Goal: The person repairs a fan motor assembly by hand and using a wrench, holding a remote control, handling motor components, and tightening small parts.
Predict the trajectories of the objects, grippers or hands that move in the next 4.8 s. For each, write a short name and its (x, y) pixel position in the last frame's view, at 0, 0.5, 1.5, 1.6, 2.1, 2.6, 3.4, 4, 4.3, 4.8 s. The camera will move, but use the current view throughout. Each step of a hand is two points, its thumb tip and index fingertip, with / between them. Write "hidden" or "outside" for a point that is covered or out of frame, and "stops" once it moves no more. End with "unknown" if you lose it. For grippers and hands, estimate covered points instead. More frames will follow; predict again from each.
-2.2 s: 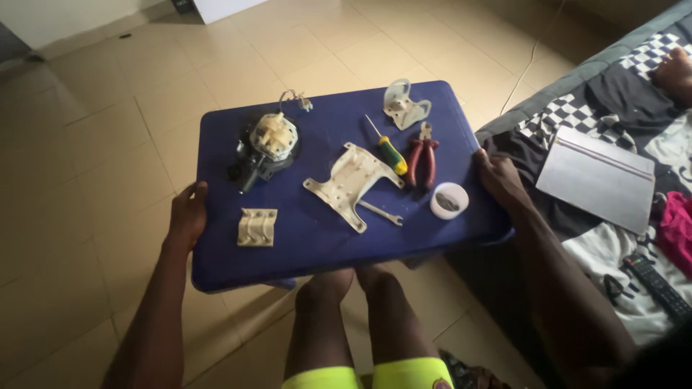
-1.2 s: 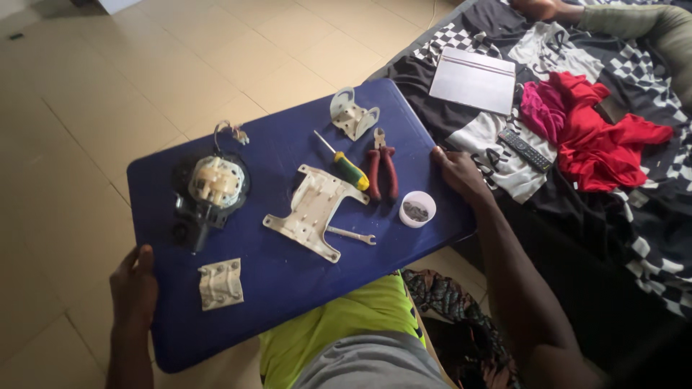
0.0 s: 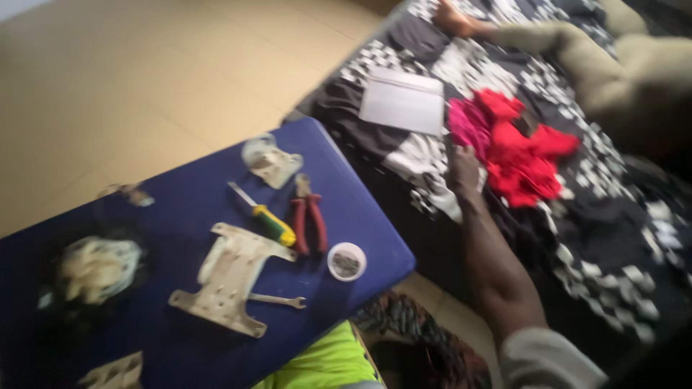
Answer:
black remote control: (458, 146) (388, 212) (247, 324) (247, 328) (252, 330) (257, 328) (254, 336) stops
left hand: (140, 302)/(136, 303) (189, 321)/(182, 308) (178, 371)/(194, 349) (174, 372)/(194, 350) (192, 366)/(207, 347) (202, 369)/(213, 356) (192, 376)/(213, 375) (204, 369)/(218, 367) (200, 370)/(216, 372) (199, 369)/(215, 375)
right hand: (451, 164)/(456, 151) (385, 218)/(374, 209) outside/(205, 341) outside/(204, 342) outside/(213, 336) (236, 384)/(223, 335) (232, 356)/(222, 341) (231, 356)/(219, 350) (231, 352)/(220, 350) (239, 351)/(225, 331)

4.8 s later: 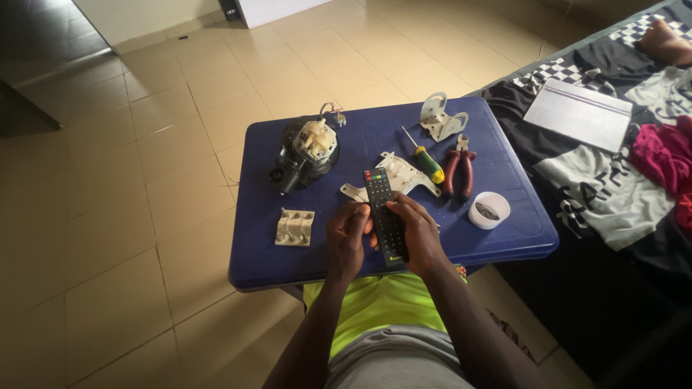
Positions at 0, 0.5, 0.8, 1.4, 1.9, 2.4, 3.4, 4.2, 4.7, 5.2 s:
black remote control: (385, 215) (388, 215) (389, 215) (388, 217) (388, 219) (387, 219) (387, 219) (394, 210) (433, 198) (433, 202)
left hand: (365, 208)/(372, 218) (366, 209)/(371, 219) (367, 211)/(372, 220) (368, 212)/(373, 219) (369, 213)/(373, 221) (370, 214)/(374, 220) (370, 215)/(375, 220) (364, 212)/(372, 205) stops
right hand: (393, 204)/(377, 195) (395, 203)/(379, 199) (397, 204)/(385, 193) (389, 206)/(379, 203) (393, 215)/(378, 202) (391, 214)/(378, 203) (388, 210)/(378, 206) (398, 206)/(390, 188) (436, 198)/(431, 174) (435, 204)/(432, 181)

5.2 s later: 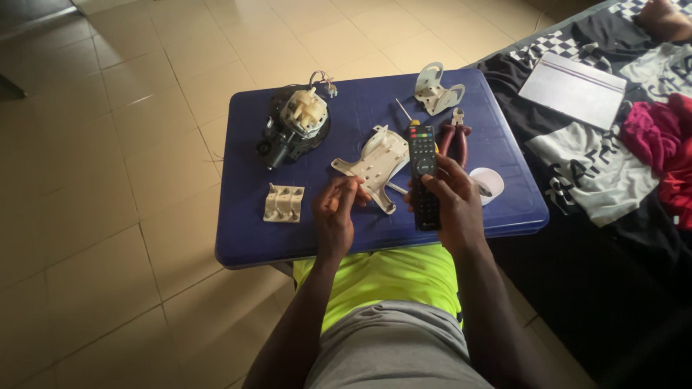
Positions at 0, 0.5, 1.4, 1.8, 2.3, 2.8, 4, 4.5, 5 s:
black remote control: (425, 177) (410, 188) (407, 190) (408, 190) (405, 190) (494, 149) (492, 99) (485, 99) (481, 99)
left hand: (351, 183)/(362, 181) (358, 186)/(365, 184) (359, 188)/(368, 186) (360, 188)/(368, 185) (359, 188)/(367, 186) (373, 192)/(379, 186) (365, 185)/(372, 183) stops
right hand: (427, 179)/(424, 155) (413, 189)/(406, 165) (412, 189)/(405, 170) (412, 188)/(407, 169) (410, 189)/(404, 170) (501, 157)/(500, 134) (487, 106)/(496, 101) (479, 114)/(493, 108) (474, 115)/(486, 109)

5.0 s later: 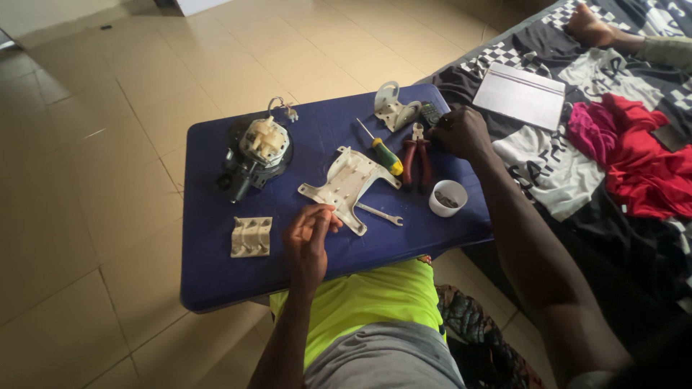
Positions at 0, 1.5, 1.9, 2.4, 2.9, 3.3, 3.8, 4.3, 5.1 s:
small silver wrench: (379, 214) (369, 213) (408, 208) (391, 238) (482, 123) (461, 137) (450, 140) stops
left hand: (326, 213)/(333, 209) (312, 214)/(309, 209) (325, 211)/(315, 203) (363, 209)/(318, 165) (362, 201)/(334, 175) (360, 199)/(328, 174) stops
right hand: (429, 132)/(441, 125) (383, 216)/(374, 209) (415, 219)/(410, 211) (392, 246)/(378, 226) (472, 130)/(477, 130) (444, 145)/(456, 131) (445, 144)/(447, 135) (443, 146)/(443, 131) (441, 143)/(441, 129)

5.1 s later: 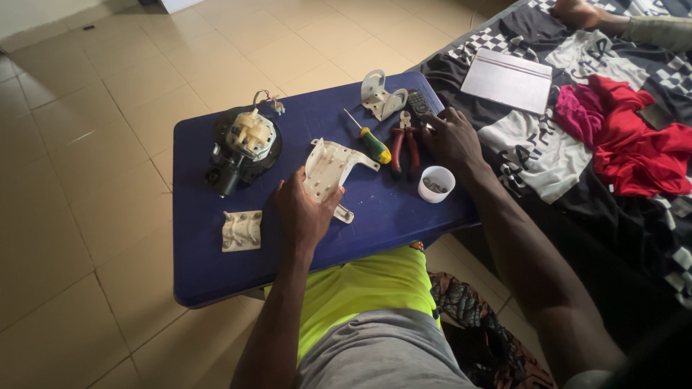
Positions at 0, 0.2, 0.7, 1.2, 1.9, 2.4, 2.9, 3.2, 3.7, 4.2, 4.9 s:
small silver wrench: (428, 126) (428, 126) (429, 127) (436, 126) (349, 218) (349, 224) (347, 227) (350, 225) (375, 207) (362, 202) (354, 208)
large white four-legged mounting bracket: (330, 173) (330, 174) (330, 174) (330, 175) (325, 175) (321, 178) (322, 178) (321, 180) (318, 181) (308, 181) (308, 180)
left hand: (342, 189)/(308, 168) (342, 190)/(309, 169) (343, 190)/(309, 170) (342, 192)/(309, 171) (334, 202)/(298, 171) (334, 202)/(295, 168) (336, 202)/(296, 170) (336, 202)/(296, 172) (335, 199)/(297, 184) (334, 192)/(290, 194) (330, 195)/(290, 195)
right hand: (423, 130)/(422, 116) (424, 131)/(422, 116) (425, 133)/(423, 119) (429, 131)/(428, 119) (350, 225)/(346, 216) (352, 226)/(347, 218) (347, 233)/(347, 229) (349, 230)/(352, 226) (377, 214)/(377, 201) (354, 209)/(350, 201) (356, 212)/(352, 207)

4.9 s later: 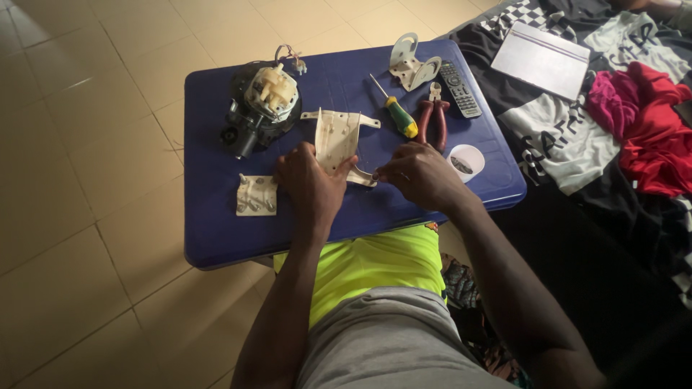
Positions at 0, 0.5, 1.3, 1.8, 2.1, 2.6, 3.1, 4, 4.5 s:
small silver wrench: (382, 176) (381, 177) (385, 186) (396, 174) (389, 170) (384, 175) (383, 183) (383, 177) (380, 175)
left hand: (357, 161)/(317, 157) (350, 161)/(310, 137) (366, 171)/(317, 123) stops
right hand: (384, 180)/(379, 175) (384, 179)/(378, 173) (383, 189)/(387, 187) (408, 174)/(400, 169) (397, 173)/(394, 168) (390, 171)/(388, 171) (382, 187)/(388, 189) (389, 175)/(389, 174) (389, 174)/(385, 174)

